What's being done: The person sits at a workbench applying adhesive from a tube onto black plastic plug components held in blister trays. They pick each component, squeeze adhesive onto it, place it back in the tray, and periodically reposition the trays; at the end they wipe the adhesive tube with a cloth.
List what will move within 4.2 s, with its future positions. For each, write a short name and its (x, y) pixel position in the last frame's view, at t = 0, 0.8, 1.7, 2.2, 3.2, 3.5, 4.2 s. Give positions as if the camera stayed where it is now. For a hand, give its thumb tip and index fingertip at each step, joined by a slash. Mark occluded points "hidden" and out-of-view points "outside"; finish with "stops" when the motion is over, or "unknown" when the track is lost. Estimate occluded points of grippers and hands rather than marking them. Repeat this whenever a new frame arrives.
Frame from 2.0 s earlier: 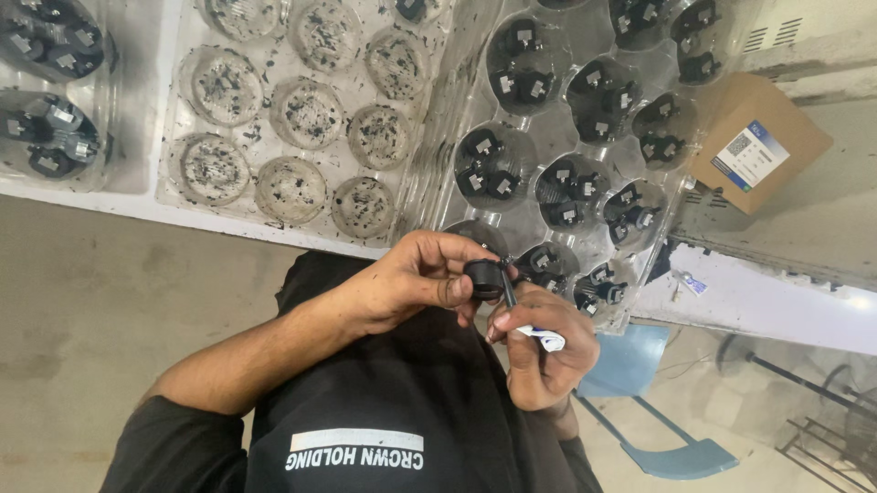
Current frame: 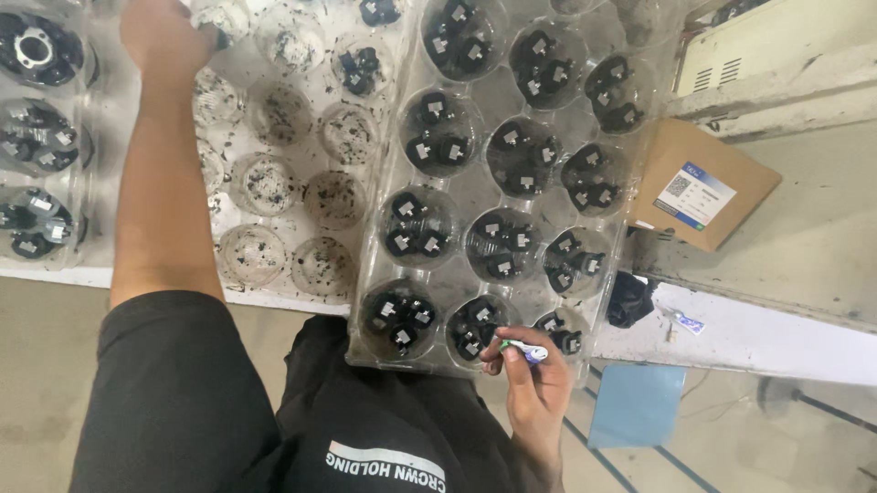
crumpled adhesive tube with black nozzle: (525, 351) (462, 348) (430, 387) (436, 403) (440, 403) (435, 400) (429, 397)
round black plug component: (218, 40) (303, 160) (384, 325) (388, 332) (396, 344) (400, 347) (391, 340)
left hand: (232, 6)/(194, 0) (315, 174)/(286, 151) (372, 352)/(400, 301) (380, 359)/(408, 305) (381, 363)/(411, 321) (384, 368)/(414, 326) (375, 347)/(412, 330)
right hand: (512, 353)/(504, 334) (447, 349)/(439, 337) (409, 389)/(406, 388) (412, 406)/(408, 400) (421, 401)/(416, 387) (413, 396)/(410, 388) (408, 390)/(405, 388)

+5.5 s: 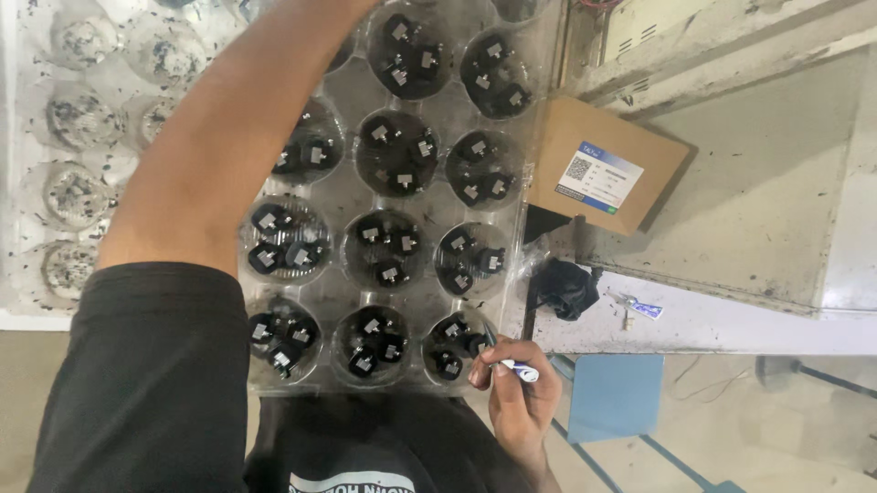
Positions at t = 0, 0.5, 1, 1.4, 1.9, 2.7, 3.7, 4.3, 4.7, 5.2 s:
crumpled adhesive tube with black nozzle: (515, 367) (530, 373) (471, 374) (415, 381) (350, 377) (268, 431) (238, 460) (299, 422) (296, 409) (308, 416)
round black plug component: hidden hidden (237, 84) (237, 77) (167, 132) (230, 355) (220, 364) (226, 372) (228, 363) (236, 362)
right hand: (501, 364)/(490, 356) (516, 371)/(507, 361) (459, 374)/(452, 357) (403, 379)/(395, 362) (343, 383)/(336, 358) (251, 427)/(245, 417) (208, 451)/(231, 440) (291, 442)/(292, 395) (286, 430)/(322, 382) (297, 415)/(336, 402)

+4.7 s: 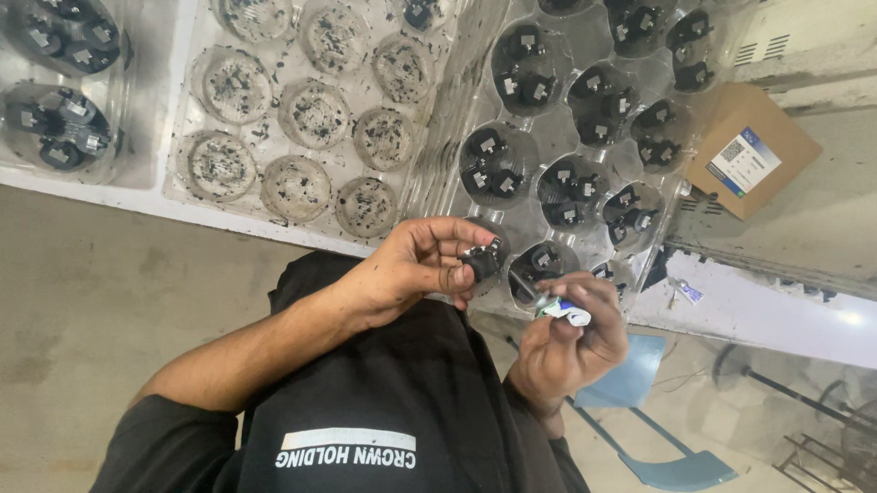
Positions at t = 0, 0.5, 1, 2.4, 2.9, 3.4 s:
crumpled adhesive tube with black nozzle: (556, 307) (562, 315) (534, 303) (565, 311) (538, 323) (536, 331)
round black plug component: (481, 262) (481, 263) (483, 267) (487, 272) (489, 286) (486, 289)
left hand: (469, 275)/(490, 246) (467, 271)/(491, 249) (469, 275)/(493, 254) (469, 276)/(496, 258) (474, 293)/(499, 275) (471, 293)/(496, 277)
right hand: (566, 320)/(570, 289) (566, 310)/(579, 307) (539, 299)/(553, 297) (560, 307)/(558, 297) (522, 316)/(517, 315) (518, 319)/(510, 321)

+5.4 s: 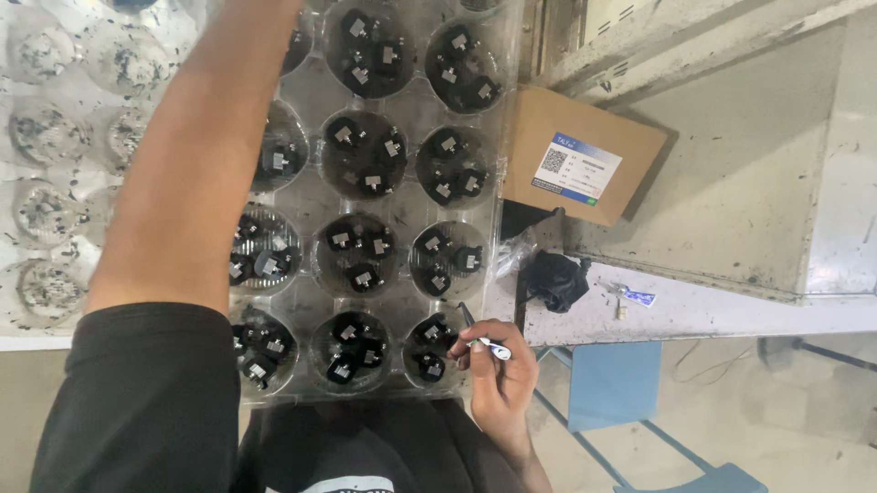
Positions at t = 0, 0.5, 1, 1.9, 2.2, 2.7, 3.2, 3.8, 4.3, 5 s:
crumpled adhesive tube with black nozzle: (486, 344) (444, 348) (334, 380) (311, 400) (240, 470) (234, 481) (256, 484) (246, 491) (255, 478) (276, 440)
round black plug component: hidden (209, 87) (200, 71) (164, 158) (210, 345) (219, 389) (236, 401) (228, 397) (238, 390) (227, 391)
right hand: (478, 343)/(470, 335) (433, 349)/(422, 331) (325, 376)/(312, 353) (300, 398)/(294, 386) (216, 473)/(221, 461) (213, 488)/(215, 470) outside/(248, 486) outside/(238, 492) (237, 481)/(243, 479) (254, 478)/(285, 378)

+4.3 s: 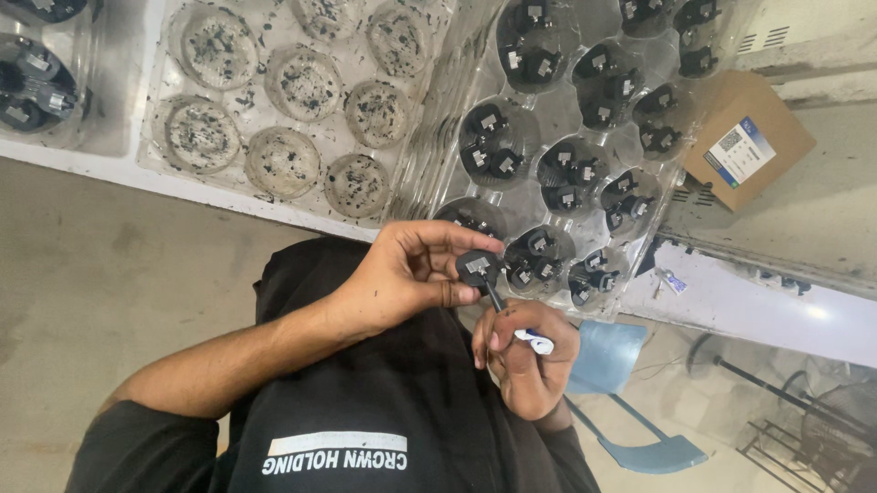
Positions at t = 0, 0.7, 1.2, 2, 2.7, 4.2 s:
crumpled adhesive tube with black nozzle: (528, 337) (574, 305) (563, 292) (555, 281) (540, 300) (540, 306)
round black plug component: (478, 268) (482, 265) (474, 246) (471, 242) (482, 258) (490, 259)
left hand: (474, 298)/(498, 247) (469, 280)/(497, 245) (457, 255)/(485, 234) (455, 251)/(486, 231) (464, 266)/(493, 246) (474, 251)/(506, 253)
right hand: (517, 336)/(502, 339) (580, 327)/(562, 261) (567, 295)/(576, 285) (566, 288)/(572, 270) (521, 293)/(515, 303) (525, 302)/(513, 307)

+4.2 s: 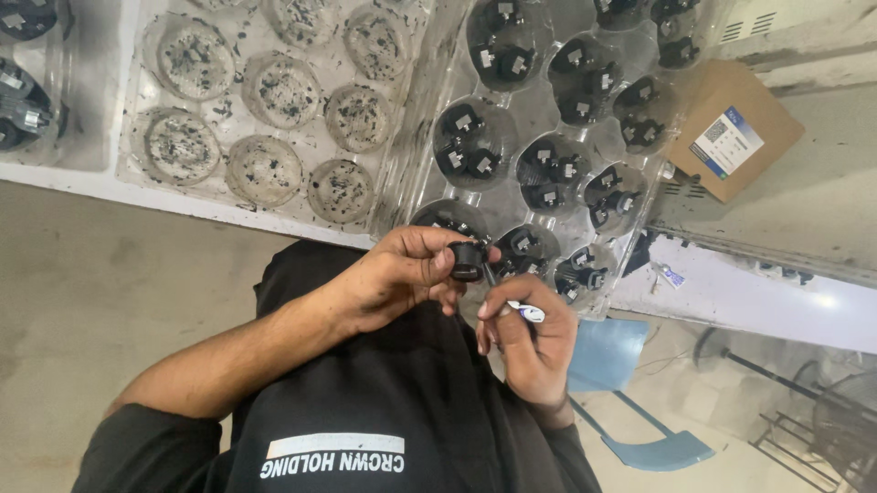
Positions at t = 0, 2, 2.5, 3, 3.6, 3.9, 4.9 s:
full white and blue adhesive tube: (670, 277) hidden hidden (665, 274) (684, 301) (630, 331) (626, 308)
round black plug component: outside outside outside outside outside outside (356, 0)
right hand: (504, 303)/(492, 309) (532, 287)/(521, 276) (618, 333)/(631, 336) (656, 269)/(677, 248) (699, 287)/(708, 294) (655, 318)/(634, 306) (619, 326)/(635, 308)

